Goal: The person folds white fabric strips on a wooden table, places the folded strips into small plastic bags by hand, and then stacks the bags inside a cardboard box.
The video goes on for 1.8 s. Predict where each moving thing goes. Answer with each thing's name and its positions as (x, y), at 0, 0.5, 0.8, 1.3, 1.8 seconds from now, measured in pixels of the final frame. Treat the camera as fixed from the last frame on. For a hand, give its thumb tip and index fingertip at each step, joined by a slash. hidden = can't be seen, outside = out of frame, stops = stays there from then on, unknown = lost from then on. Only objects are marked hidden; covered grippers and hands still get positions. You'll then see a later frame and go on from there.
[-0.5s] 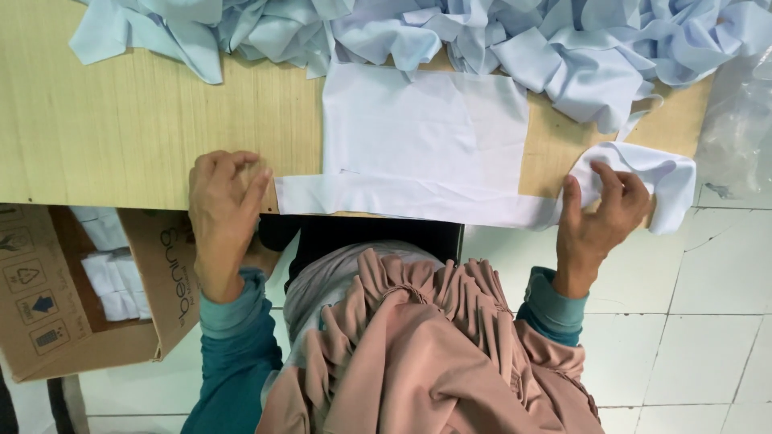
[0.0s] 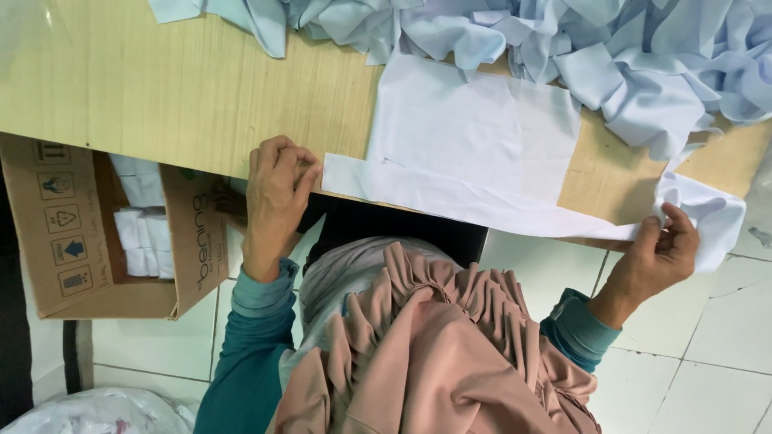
long white fabric strip: (521, 216) (516, 216) (527, 217) (538, 212) (544, 208)
left hand: (319, 167)/(310, 161) (321, 169)/(318, 169) (341, 167)/(334, 168) (359, 157)/(355, 156) (371, 152)/(372, 145)
right hand: (656, 223)/(663, 208) (657, 240)/(665, 212) (671, 241)/(685, 215) (682, 241)/(702, 218) (684, 230)/(707, 214)

